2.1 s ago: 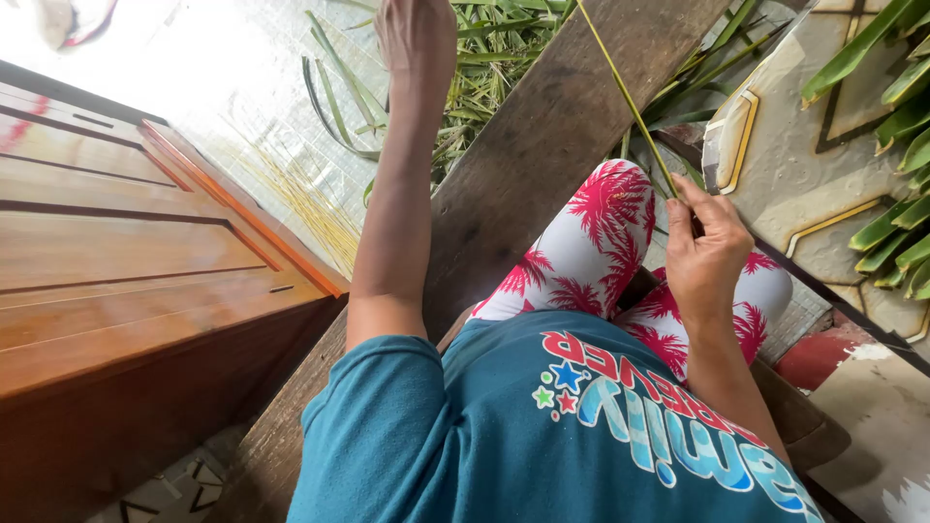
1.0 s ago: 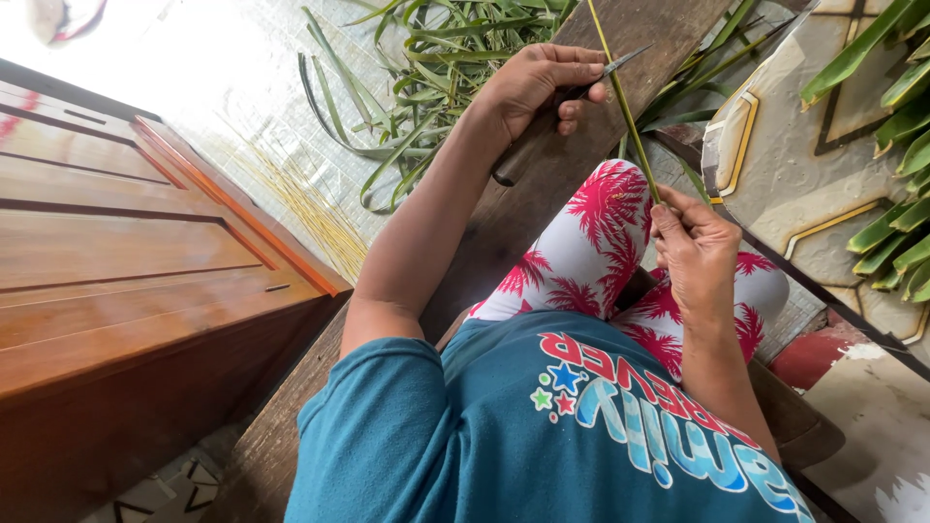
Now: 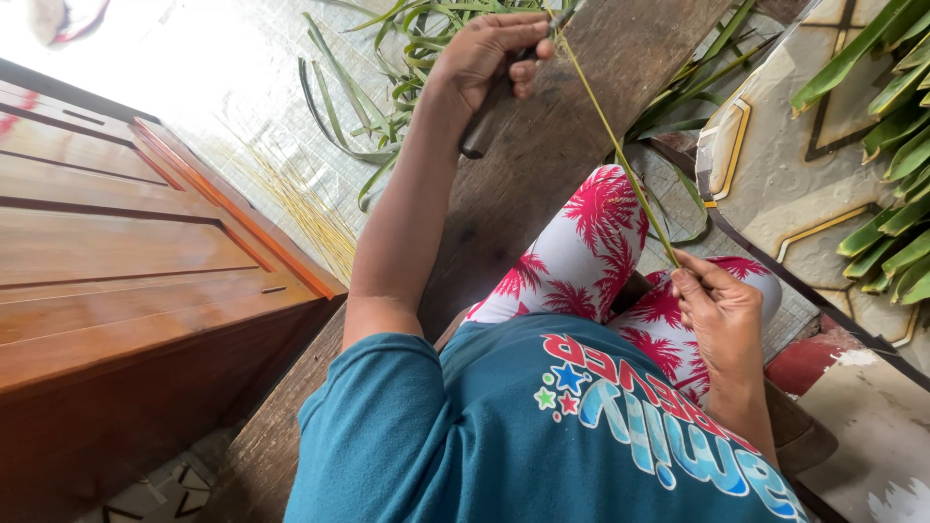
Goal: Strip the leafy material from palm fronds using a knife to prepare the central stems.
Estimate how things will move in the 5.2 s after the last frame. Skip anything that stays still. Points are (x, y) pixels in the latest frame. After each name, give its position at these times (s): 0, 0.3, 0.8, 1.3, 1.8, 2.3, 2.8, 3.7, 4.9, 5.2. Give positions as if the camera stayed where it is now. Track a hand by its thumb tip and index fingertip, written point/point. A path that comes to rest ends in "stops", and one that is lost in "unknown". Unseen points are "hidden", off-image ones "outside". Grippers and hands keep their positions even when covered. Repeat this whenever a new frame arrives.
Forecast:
wooden-handled knife: (503, 90) (458, 69) (562, 133) (519, 111) (474, 90) (548, 133) (526, 113) (448, 75) (511, 104) (481, 86)
thin yellow-green palm stem: (613, 138) (623, 143) (636, 104) (609, 116) (613, 124) (621, 104) (604, 108) (598, 148) (607, 118) (595, 125)
left hand: (548, 31)/(559, 18) outside (610, 97)/(626, 86) (564, 58)/(576, 47) (511, 14)/(510, 19) (597, 93)/(610, 81) (572, 69)/(579, 59) outside/(455, 6) (558, 51)/(569, 38) (514, 22)/(528, 4)
right hand: (674, 274)/(677, 252) (686, 287)/(681, 267) (662, 216)/(655, 196) (658, 242)/(657, 218) (664, 265)/(645, 248) (649, 222)/(627, 207) (646, 239)/(625, 224) (689, 310)/(667, 295) (667, 265)/(657, 244) (691, 307)/(676, 285)

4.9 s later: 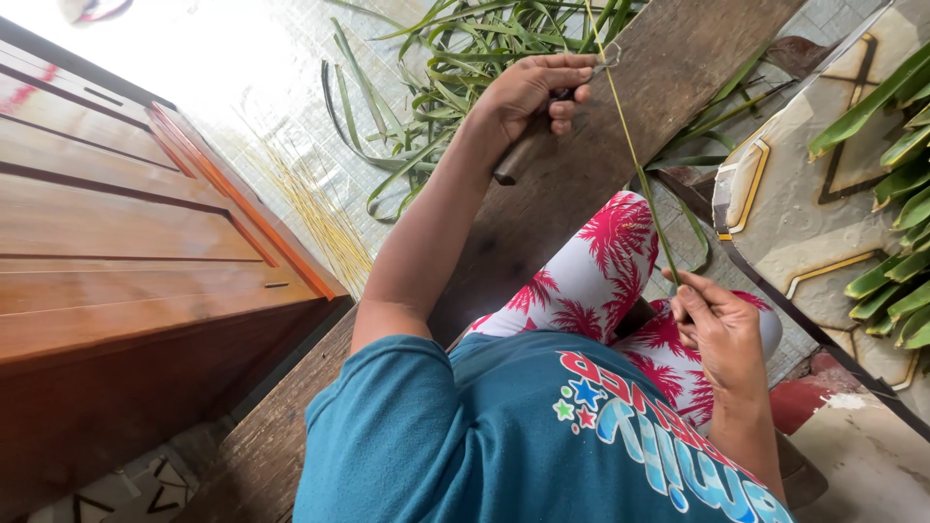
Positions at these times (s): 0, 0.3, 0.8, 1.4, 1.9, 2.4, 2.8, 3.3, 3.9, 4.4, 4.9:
wooden-handled knife: (541, 123) (513, 103) (468, 73) (498, 79) (562, 128) (574, 141) (574, 140) (548, 121) (528, 105) (504, 93) (474, 46)
thin yellow-green palm stem: (631, 145) (617, 151) (665, 252) (745, 132) (656, 109) (632, 110) (631, 112) (620, 115) (631, 164) (637, 203) (721, 329)
left hand: (591, 78)/(602, 67) (553, 47)/(566, 32) (480, 10)/outside (503, 34)/(515, 35) (610, 92)/(633, 66) (624, 109)/(645, 96) (621, 107)/(631, 98) (597, 81)/(599, 77) (576, 60)/(576, 56) (549, 43)/(543, 44) (509, 3)/outside
right hand: (679, 290)/(669, 269) (698, 334)/(684, 311) (809, 425)/(783, 400) (755, 362)/(730, 342) (679, 244)/(656, 234) (666, 241)/(645, 232) (667, 241)/(641, 228) (668, 264)/(649, 256) (710, 347)/(685, 340) (753, 431)/(726, 422) (772, 481)/(750, 467)

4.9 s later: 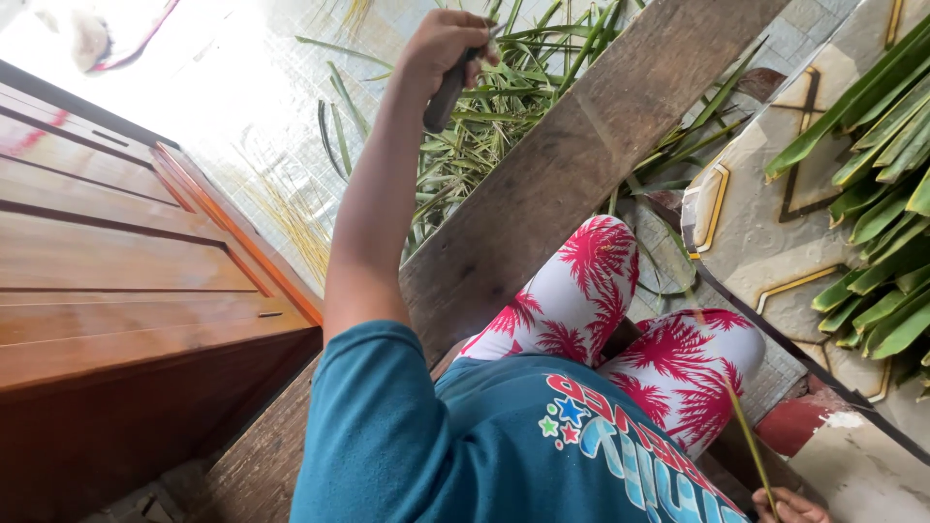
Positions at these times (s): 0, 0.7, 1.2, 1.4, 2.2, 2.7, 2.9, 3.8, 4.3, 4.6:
wooden-handled knife: (456, 80) (428, 20) (423, 32) (422, 50) (559, 171) (556, 167) (559, 168) (550, 172) stops
thin yellow-green palm stem: (712, 346) (700, 193) (669, 177) (690, 176) (623, 72) (602, 71) (609, 71) (590, 74) stops
left hand: (487, 41)/(496, 38) (477, 42)/(479, 33) (483, 37)/(490, 33) (481, 27)/(494, 36) (597, 134)/(619, 122) (596, 127)/(608, 118) (597, 129)/(610, 116) (597, 129)/(601, 129) stops
right hand: (772, 500)/(750, 486) (733, 415)/(708, 398) (703, 371)/(681, 354) (705, 366)/(684, 351) (634, 168)/(620, 156) (622, 158)/(610, 150) (625, 161)/(616, 147) (603, 163)/(592, 156) stops

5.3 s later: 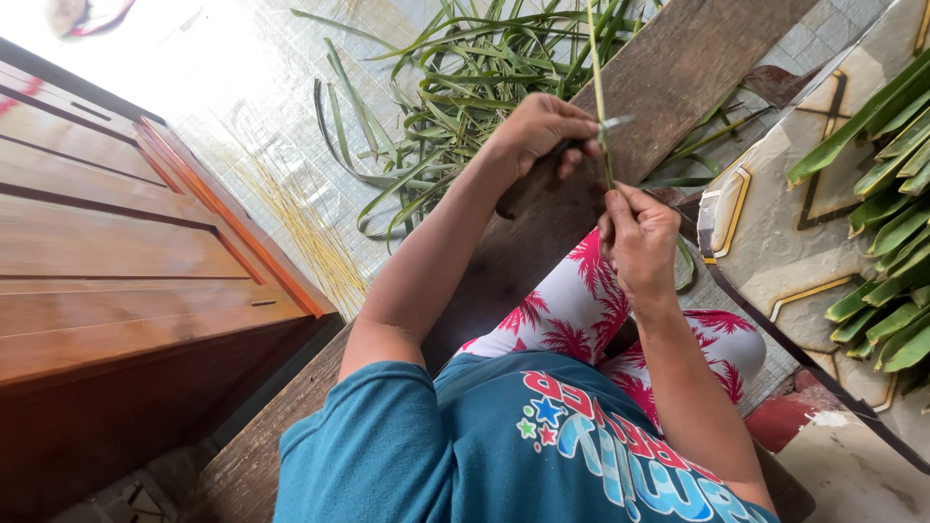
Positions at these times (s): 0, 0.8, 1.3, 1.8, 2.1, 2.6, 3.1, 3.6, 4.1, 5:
wooden-handled knife: (549, 163) (551, 156) (571, 176) (561, 174) (555, 166) (532, 145) (516, 149) (559, 175) (554, 177) (546, 161)
thin yellow-green palm stem: (597, 80) (612, 73) (618, 79) (599, 85) (592, 85) (571, 96) (594, 93) (612, 90) (605, 95) (600, 103)
left hand: (594, 133)/(600, 137) (597, 127)/(611, 121) (614, 147)/(624, 138) (602, 138)/(605, 133) (599, 132)/(601, 137) (570, 111)/(575, 118) (567, 105)/(580, 96) (607, 147)/(616, 143) (601, 146)/(608, 144) (590, 131)/(598, 124)
right hand: (607, 194)/(597, 180) (624, 175)/(615, 163) (630, 179)/(637, 157) (613, 187)/(614, 169) (614, 199)/(613, 178) (600, 218)/(604, 198) (619, 201)/(619, 186) (627, 194)/(619, 181) (623, 205)/(614, 193) (620, 213)/(612, 197)

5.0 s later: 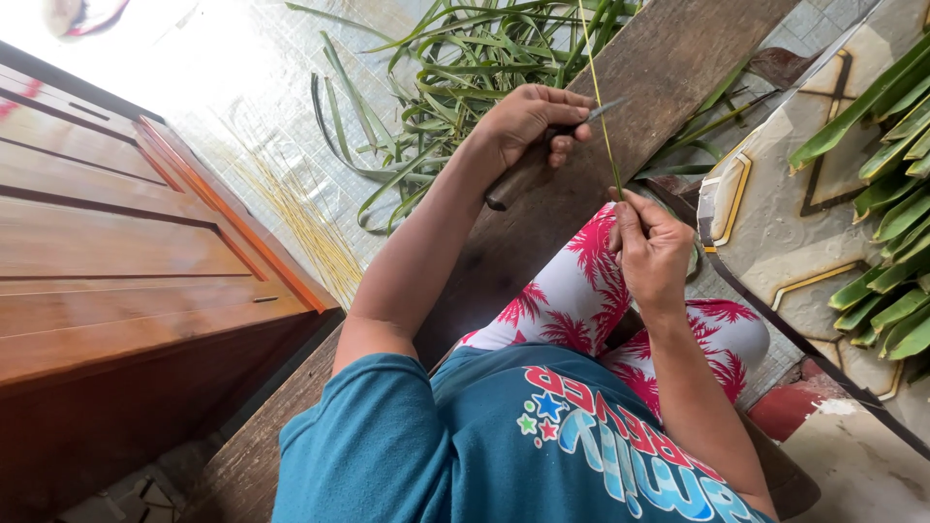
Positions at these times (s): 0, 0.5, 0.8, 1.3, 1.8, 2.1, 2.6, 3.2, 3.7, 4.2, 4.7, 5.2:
wooden-handled knife: (543, 151) (503, 115) (545, 167) (567, 171) (519, 130) (552, 166) (578, 178) (514, 115) (576, 175) (531, 138) (587, 180) (579, 175)
thin yellow-green palm stem: (597, 90) (571, 112) (626, 88) (624, 90) (588, 108) (633, 95) (634, 91) (602, 112) (631, 91) (600, 114) (640, 90) (615, 91)
left hand: (588, 120)/(596, 112) (535, 61)/(548, 56) (601, 129)/(617, 122) (616, 139)/(629, 132) (558, 76)/(571, 66) (610, 133)/(629, 121) (628, 151)/(639, 144) (545, 56)/(558, 40) (623, 149)/(631, 143) (576, 91)/(585, 83) (627, 154)/(633, 146) (624, 150)/(633, 144)
right hand: (619, 203)/(611, 187) (618, 240)/(603, 225) (648, 199)/(636, 197) (644, 189)/(631, 178) (625, 228)/(608, 219) (655, 201)/(632, 196) (657, 198)/(636, 189) (641, 231)/(620, 229) (651, 189)/(639, 194) (640, 230)/(622, 229) (661, 190)/(664, 170) (649, 198)/(652, 179)

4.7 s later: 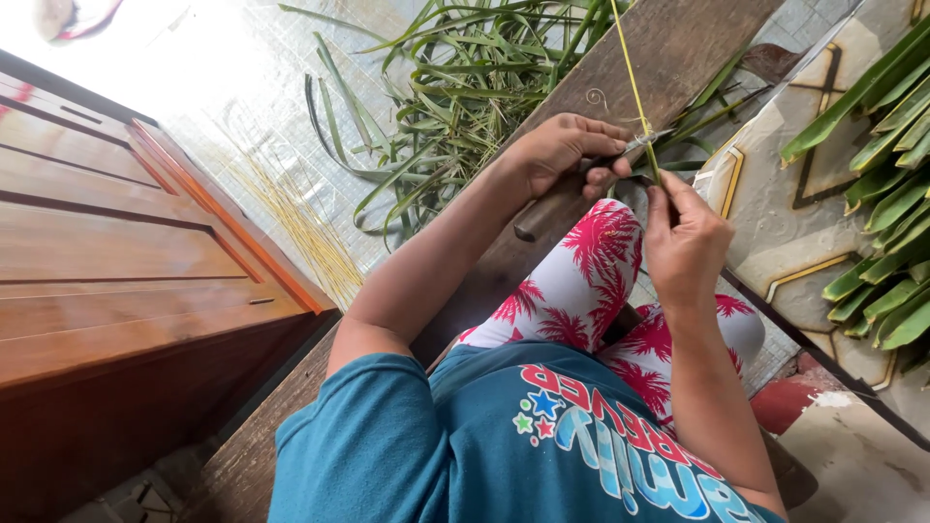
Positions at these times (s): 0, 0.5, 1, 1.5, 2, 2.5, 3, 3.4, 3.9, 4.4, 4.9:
wooden-handled knife: (584, 177) (576, 173) (504, 102) (579, 176) (554, 150) (553, 158) (573, 167) (524, 136) (589, 183) (566, 160) (518, 124)
thin yellow-green palm stem: (635, 87) (611, 89) (592, 113) (621, 90) (602, 96) (624, 94) (607, 92) (591, 101) (628, 90) (612, 98) (620, 98)
left hand: (623, 151)/(629, 143) (620, 147)/(629, 142) (523, 53)/(530, 40) (623, 151)/(626, 146) (599, 120)/(600, 117) (602, 120)/(615, 114) (619, 138)/(627, 134) (571, 88)/(580, 86) (633, 159)/(644, 151) (615, 133)/(620, 131) (550, 48)/(555, 55)
right hand: (658, 187)/(660, 167) (645, 194)/(649, 176) (638, 232)/(643, 214) (650, 187)/(652, 171) (637, 208)/(636, 187) (655, 199)/(664, 177) (650, 200)/(653, 180) (641, 216)/(650, 195) (657, 189)/(665, 171) (648, 207)/(654, 189) (658, 220)/(659, 203)

